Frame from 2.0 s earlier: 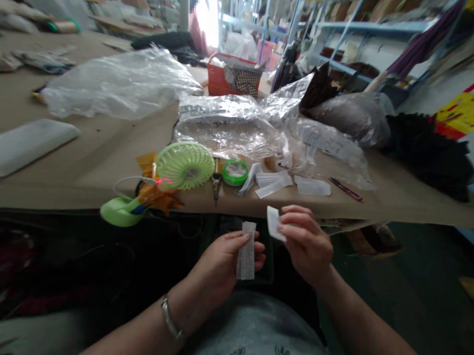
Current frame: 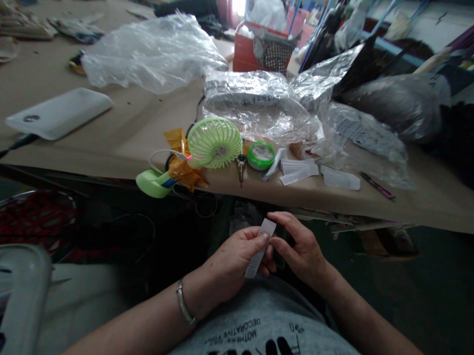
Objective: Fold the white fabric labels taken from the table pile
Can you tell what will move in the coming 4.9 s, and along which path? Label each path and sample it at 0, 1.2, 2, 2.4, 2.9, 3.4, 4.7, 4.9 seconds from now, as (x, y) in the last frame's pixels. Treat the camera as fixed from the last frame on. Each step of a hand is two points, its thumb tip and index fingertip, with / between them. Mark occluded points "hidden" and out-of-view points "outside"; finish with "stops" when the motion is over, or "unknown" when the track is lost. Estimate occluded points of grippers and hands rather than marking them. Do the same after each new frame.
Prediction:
white fabric labels: (260, 248) (246, 217) (240, 197) (240, 191) (241, 189) (241, 191) hidden hidden
left hand: (273, 233)/(275, 245) (254, 218)/(256, 230) (239, 198)/(245, 199) (237, 192)/(242, 196) (236, 190)/(242, 196) (236, 191)/(242, 198) (245, 216)/(250, 219) (252, 214)/(256, 218)
right hand: (273, 240)/(268, 219) (251, 214)/(252, 219) (246, 194)/(246, 200) (245, 191)/(245, 196) (244, 189)/(243, 193) (245, 192)/(244, 195) (271, 186)/(269, 181) (277, 186)/(271, 186)

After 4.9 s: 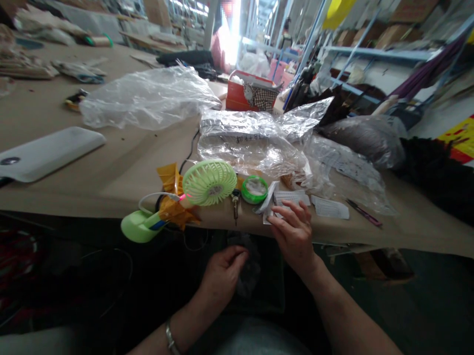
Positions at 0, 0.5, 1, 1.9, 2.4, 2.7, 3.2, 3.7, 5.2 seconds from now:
white fabric label: (270, 214) (266, 234) (265, 252) (270, 265) (269, 262) (260, 260) (260, 274) (263, 298) (241, 279)
white fabric label: (290, 209) (290, 209) (282, 224) (265, 269) hidden hidden hidden hidden hidden
white fabric label: hidden hidden (333, 209) (333, 209) (266, 271) hidden hidden hidden hidden
left hand: (249, 254)/(253, 258) (274, 229)/(276, 231) (273, 237)/(277, 238) (277, 248)/(280, 251) (277, 247)/(279, 249) (269, 246)/(269, 247) (271, 254)/(276, 260) (280, 278)/(281, 292) (247, 255)/(253, 257)
right hand: (273, 222)/(267, 221) (279, 245)/(273, 237) (285, 239)/(279, 239) (322, 228)/(324, 215) (278, 272)/(271, 273) (263, 278)/(257, 281) (279, 265)/(277, 246) (277, 286)/(264, 269) (252, 280)/(255, 243)

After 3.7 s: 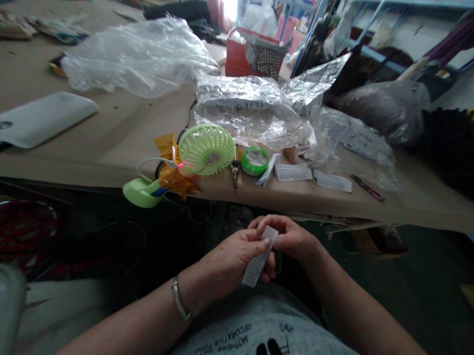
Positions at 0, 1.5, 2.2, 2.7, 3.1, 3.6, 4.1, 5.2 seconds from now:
white fabric label: (259, 256) (239, 242) (240, 241) (241, 244) (241, 244) (240, 245) (244, 242) (239, 243)
left hand: (275, 240)/(276, 252) (245, 222)/(251, 223) (245, 225)/(251, 225) (247, 226)/(252, 228) (251, 231)/(256, 235) (253, 232)/(256, 237) (256, 229)/(259, 237) (246, 225)/(252, 228)
right hand: (272, 246)/(261, 234) (249, 242)/(253, 210) (238, 271)/(254, 226) (241, 271)/(254, 223) (252, 235)/(246, 215) (250, 233)/(243, 214) (248, 220)/(250, 223) (252, 234)/(254, 210)

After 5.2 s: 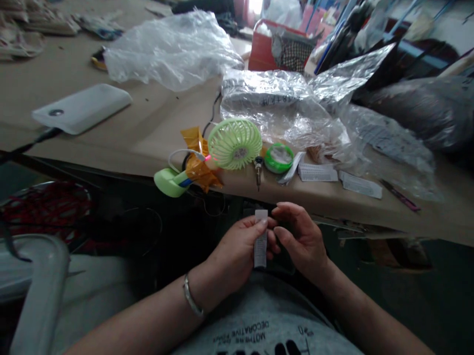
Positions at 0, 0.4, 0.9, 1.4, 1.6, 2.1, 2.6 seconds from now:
right hand: (276, 231)/(278, 207) (257, 277)/(278, 225) (259, 271)/(277, 223) (274, 222)/(271, 219) (267, 215)/(265, 213) (267, 222)/(258, 210) (267, 223)/(259, 208)

